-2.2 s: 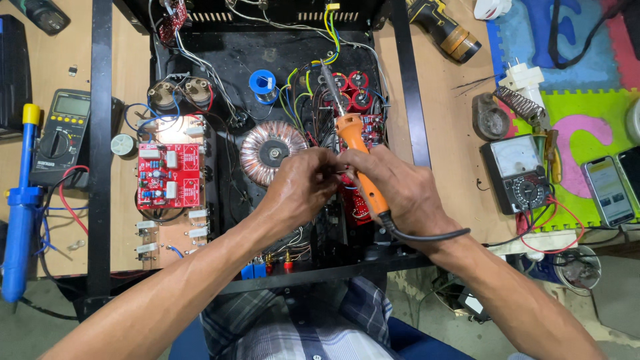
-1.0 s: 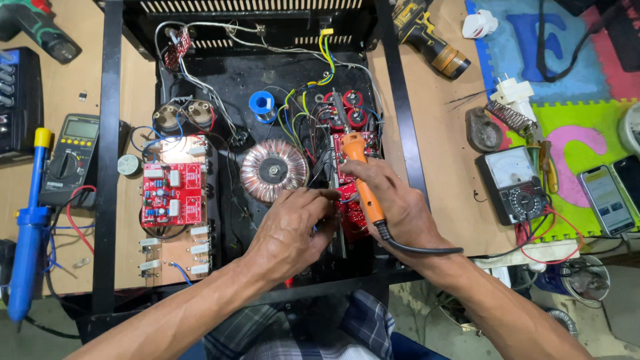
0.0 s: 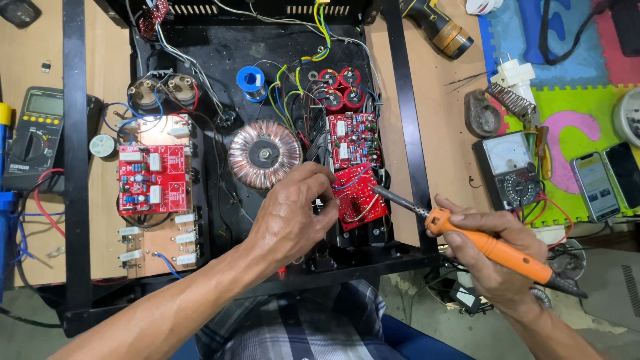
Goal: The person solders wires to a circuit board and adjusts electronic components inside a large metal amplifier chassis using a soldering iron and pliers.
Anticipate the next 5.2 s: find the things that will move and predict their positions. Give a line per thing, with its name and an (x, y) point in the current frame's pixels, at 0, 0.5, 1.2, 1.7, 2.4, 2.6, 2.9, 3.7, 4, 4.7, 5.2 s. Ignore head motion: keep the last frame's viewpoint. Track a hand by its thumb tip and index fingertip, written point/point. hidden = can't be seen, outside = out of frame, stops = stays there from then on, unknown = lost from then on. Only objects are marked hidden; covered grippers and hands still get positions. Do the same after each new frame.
orange soldering iron: (458, 230) (447, 222) (445, 219) (445, 218) (470, 200) (468, 209) (444, 229) (438, 227) stops
right hand: (451, 232)/(457, 219) (440, 222)/(445, 209) (439, 220)/(444, 208) (440, 218)/(443, 207) (481, 187)/(482, 198) (474, 218)/(472, 204) (443, 230)/(452, 222) (439, 225)/(443, 217) (436, 226)/(440, 215) stops

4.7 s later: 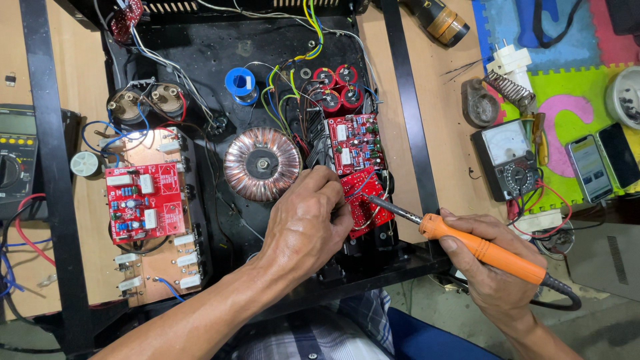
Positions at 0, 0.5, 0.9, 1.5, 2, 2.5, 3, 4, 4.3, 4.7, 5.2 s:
orange soldering iron: (450, 233) (448, 234) (451, 233) (450, 232) (458, 230) (460, 211) (454, 218) (454, 217) (454, 218) (454, 219) (468, 211)
left hand: (341, 205)/(336, 207) (343, 205)/(338, 205) (339, 204)/(334, 210) (342, 204)/(336, 209) (342, 205)/(336, 209) (343, 204)/(336, 208) (343, 207)/(335, 205) (340, 207)/(334, 210) (338, 207)/(333, 211) (340, 208)/(334, 210) (339, 218)/(334, 218)
right hand: (445, 233)/(449, 221) (445, 235)/(449, 224) (448, 233)/(454, 221) (446, 234)/(450, 222) (458, 232)/(467, 220) (462, 209)/(464, 200) (454, 218)/(457, 208) (453, 220)/(455, 211) (453, 219)/(455, 210) (452, 220)/(453, 210) (450, 222)/(470, 197)

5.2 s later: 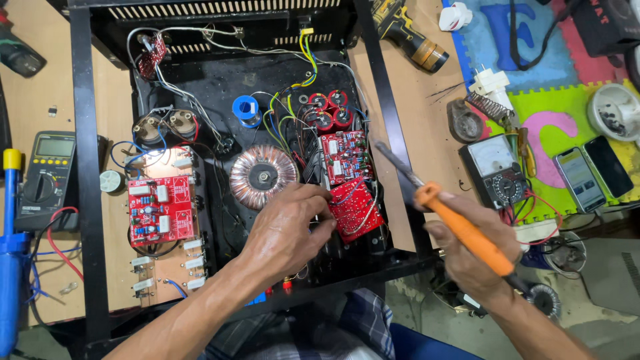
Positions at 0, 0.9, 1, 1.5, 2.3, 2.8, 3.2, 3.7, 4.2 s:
orange soldering iron: (441, 208) (392, 206) (401, 192) (387, 192) (382, 200) (451, 195) (458, 207) (444, 200) (440, 199)
left hand: (331, 222)/(326, 222) (359, 240)/(359, 241) (336, 223)/(338, 224) (325, 200)/(326, 200) (329, 196)/(331, 196) (343, 213)/(339, 214) (341, 208)/(338, 212) (336, 209)/(337, 210) (335, 208)/(337, 210)
right hand: (427, 219)/(441, 195) (382, 230)/(384, 205) (385, 223)/(388, 197) (378, 223)/(376, 195) (375, 229)/(364, 205) (451, 219)/(446, 190) (457, 207)/(452, 197) (442, 199)/(439, 191) (440, 199)/(436, 189)

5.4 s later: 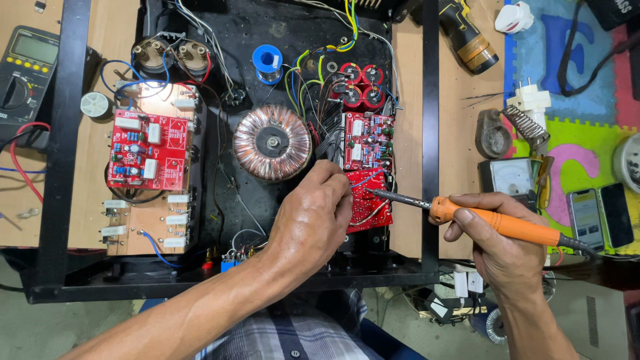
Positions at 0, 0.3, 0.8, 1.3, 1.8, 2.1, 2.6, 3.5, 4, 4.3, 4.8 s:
orange soldering iron: (460, 212) (459, 213) (464, 214) (463, 212) (460, 211) (460, 212) (477, 219) (424, 171) (429, 181) (415, 185) (415, 185)
red circuit board with blue and white jumper wires: (367, 199) (367, 199) (367, 199) (367, 199) (367, 199) (367, 199) (367, 199) (373, 207) (369, 205) (365, 201) (369, 214)
left hand: (348, 195)/(346, 199) (348, 195)/(346, 200) (344, 195)/(344, 199) (342, 195)/(341, 200) (348, 194)/(344, 200) (349, 194)/(345, 199) (342, 199)/(342, 202) (349, 207)/(358, 196) (336, 184)/(335, 177) (345, 182)/(342, 175) (349, 195)/(356, 184)
right hand: (461, 213)/(456, 201) (461, 213)/(456, 200) (465, 211)/(460, 203) (463, 212)/(459, 201) (460, 210)/(456, 198) (458, 211)/(455, 199) (481, 216)/(474, 208) (398, 209)/(412, 169) (408, 208)/(414, 175) (395, 211)/(400, 181) (392, 213)/(397, 183)

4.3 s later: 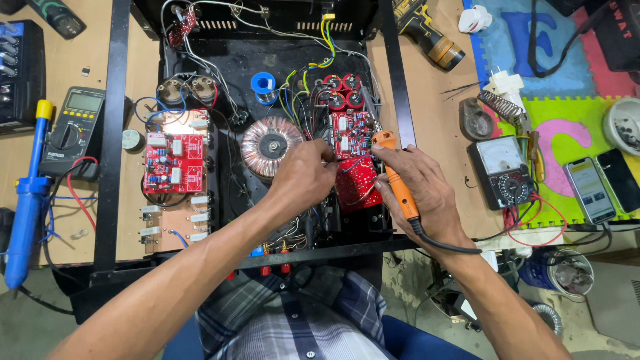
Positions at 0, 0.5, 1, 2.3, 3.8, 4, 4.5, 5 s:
orange soldering iron: (388, 154) (389, 154) (377, 163) (383, 126) (381, 135) (380, 134) (453, 169) (453, 221)
red circuit board with blue and white jumper wires: (357, 184) (362, 195) (369, 202) (357, 179) stops
left hand: (336, 169)/(335, 165) (342, 180)/(347, 171) (350, 192)/(355, 186) (339, 152)/(354, 153) (337, 197)/(339, 198) (341, 195)/(339, 193) (339, 190)/(333, 192) (336, 189)/(327, 190)
right hand: (377, 181)/(374, 151) (375, 183)/(372, 153) (363, 194)/(359, 161) (374, 167)/(369, 122) (368, 175)/(367, 128) (368, 175)/(366, 128) (450, 183)/(453, 161) (458, 224)/(456, 213)

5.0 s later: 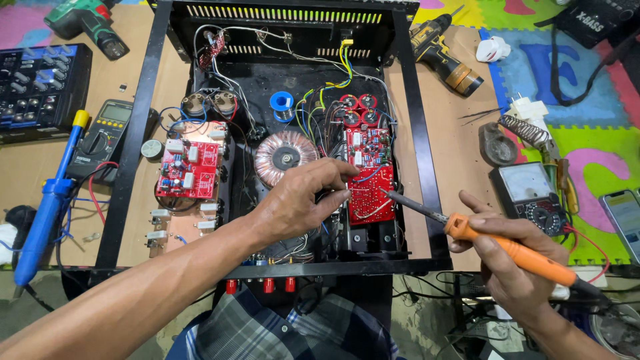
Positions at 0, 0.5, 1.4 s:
orange soldering iron: (476, 234) (449, 220) (447, 218)
right hand: (481, 237)/(478, 225) (454, 222)/(450, 211) (451, 217)/(446, 206)

